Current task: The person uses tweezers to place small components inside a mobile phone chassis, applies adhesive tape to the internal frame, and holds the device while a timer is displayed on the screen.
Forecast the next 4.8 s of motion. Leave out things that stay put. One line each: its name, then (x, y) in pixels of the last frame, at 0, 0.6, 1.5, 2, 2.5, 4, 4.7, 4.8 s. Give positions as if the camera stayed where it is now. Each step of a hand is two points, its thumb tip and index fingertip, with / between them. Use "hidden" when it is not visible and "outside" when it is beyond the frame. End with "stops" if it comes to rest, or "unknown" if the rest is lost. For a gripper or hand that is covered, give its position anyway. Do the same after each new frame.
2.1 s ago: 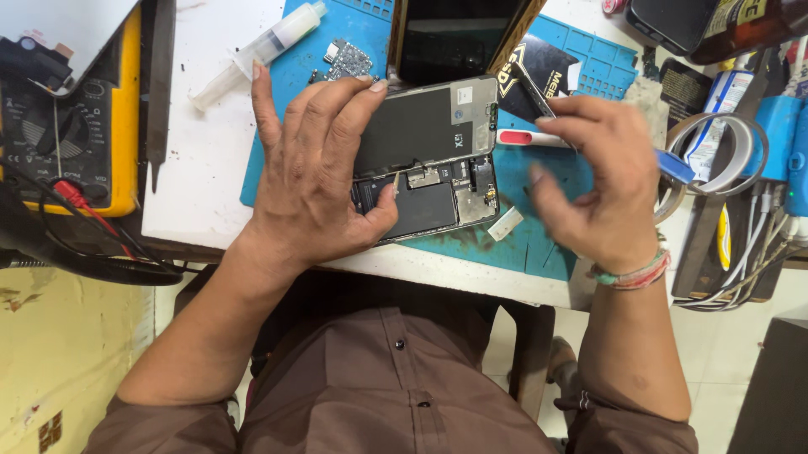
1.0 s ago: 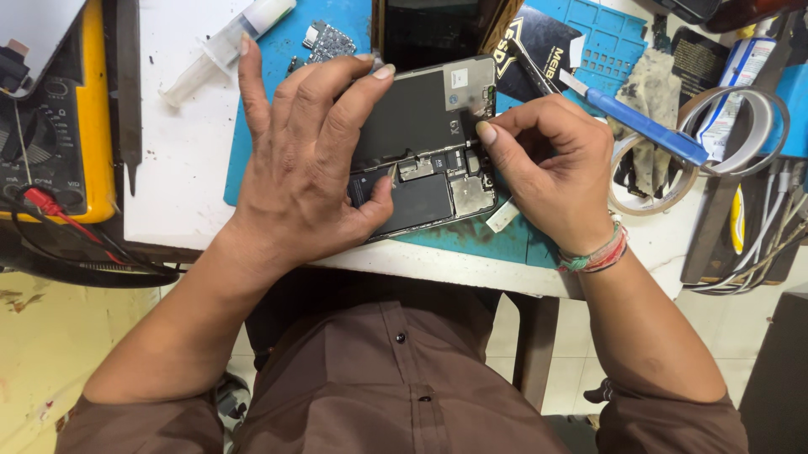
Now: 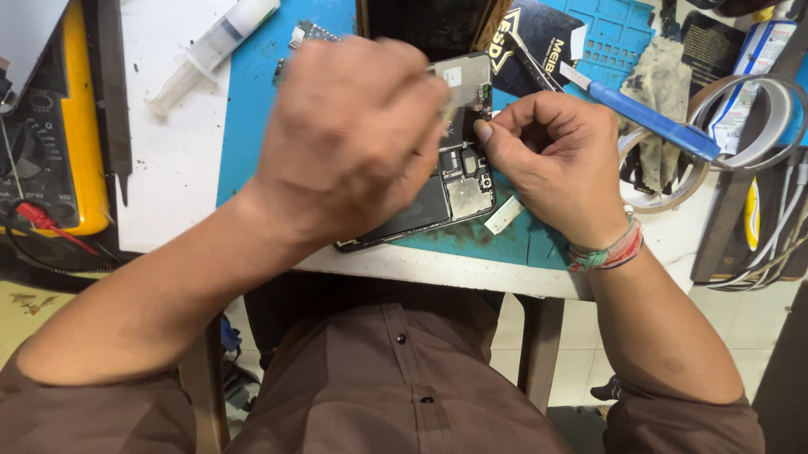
black smartphone with loose display: (410, 170) (397, 159) (406, 177) stops
left hand: (423, 126)/(422, 96) (401, 128)/(345, 48) (415, 132)/(434, 92) (438, 136)/(444, 103) (445, 132)/(444, 103) (452, 126)/(452, 86) stops
right hand: (484, 127)/(494, 135) (482, 128)/(493, 136) (482, 126)/(490, 136) (487, 125)/(488, 135) (484, 127)/(490, 139) (479, 142)/(498, 134) (484, 120)/(478, 118) (484, 120)/(478, 118)

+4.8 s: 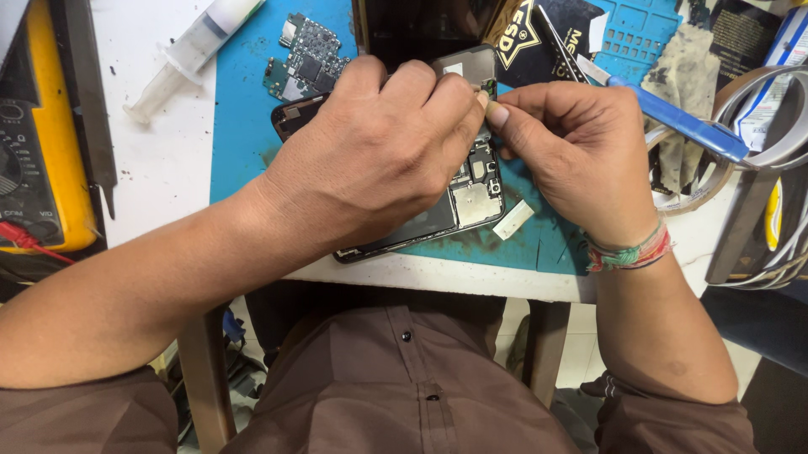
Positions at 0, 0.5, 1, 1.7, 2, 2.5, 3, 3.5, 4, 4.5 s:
black smartphone with loose display: (410, 179) (410, 180) (409, 179) (409, 176) (411, 176) (422, 170) (400, 158) (399, 194) (410, 208) (412, 223)
left hand: (461, 119)/(465, 74) (458, 122)/(468, 75) (452, 151)/(460, 106) (453, 156)/(455, 112) (458, 150)/(470, 101) (408, 143)/(430, 77) (339, 138)/(310, 69) (338, 179)/(331, 163) (373, 266)/(362, 192) (392, 277)/(337, 188)
right hand: (497, 112)/(490, 109) (496, 111)/(491, 112) (494, 110)/(491, 113) (493, 110)/(490, 112) (493, 109)/(490, 112) (499, 110)/(493, 109) (487, 127)/(492, 116) (596, 117)/(594, 109) (552, 268)/(566, 249) (449, 329)/(454, 257)

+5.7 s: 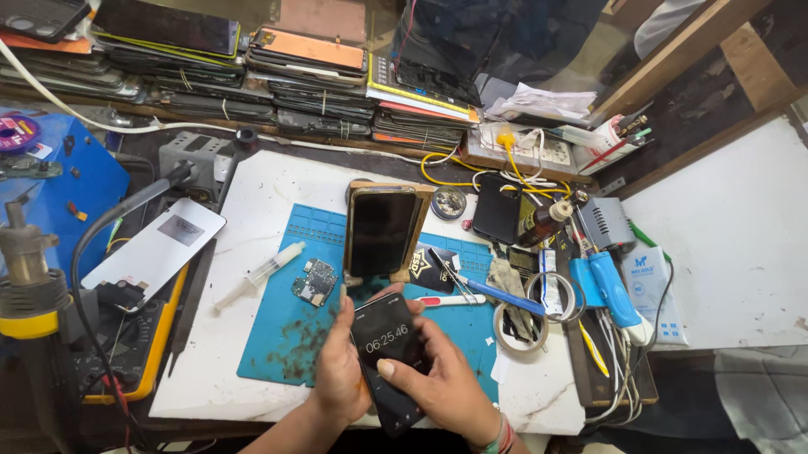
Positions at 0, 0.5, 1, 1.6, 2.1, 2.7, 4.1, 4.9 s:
black smartphone with loose display: (389, 359) (379, 350) (381, 354) (382, 353) (386, 354) (384, 352) (405, 352) (383, 345)
wooden stand with a phone: (384, 233) (384, 233) (384, 233) (384, 233) (384, 233) (384, 233) (384, 233) (396, 199)
left hand: (339, 298)/(397, 286) (325, 332)/(373, 283) (329, 351)/(382, 285) (325, 353)/(384, 290) (324, 355)/(381, 288) (330, 357)/(383, 291) (332, 270)/(331, 245) (368, 159)/(404, 178)
right hand: (384, 366)/(393, 319) (363, 393)/(397, 318) (367, 388)/(396, 318) (369, 392)/(392, 322) (371, 394)/(397, 326) (368, 394)/(396, 328) (431, 390)/(409, 400) (410, 379)/(380, 386)

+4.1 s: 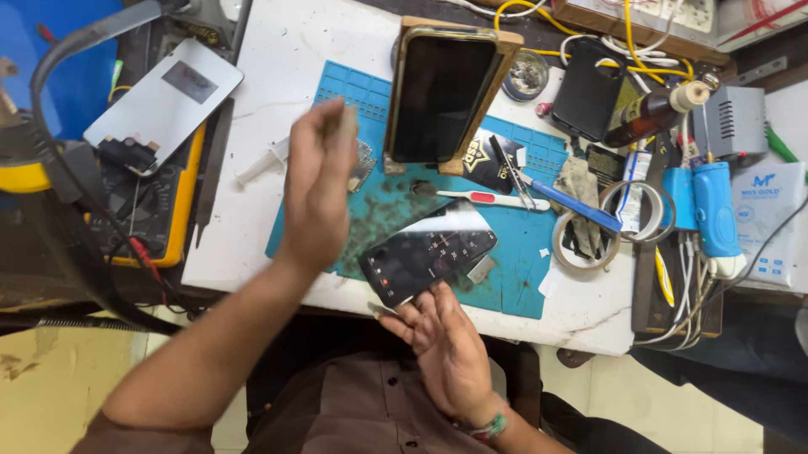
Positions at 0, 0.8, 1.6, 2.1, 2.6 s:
black smartphone with loose display: (428, 251) (403, 240) (403, 240) (408, 235) (412, 238)
wooden stand with a phone: (444, 96) (441, 54) (430, 49) stops
left hand: (346, 139)/(349, 110) outside/(456, 25) (392, 268)/(370, 183) (378, 278)/(370, 204) (385, 279)/(377, 199)
right hand: (453, 295)/(426, 302) (431, 281)/(396, 283) (465, 293)/(450, 269) (471, 278)/(488, 244) (472, 282)/(491, 244)

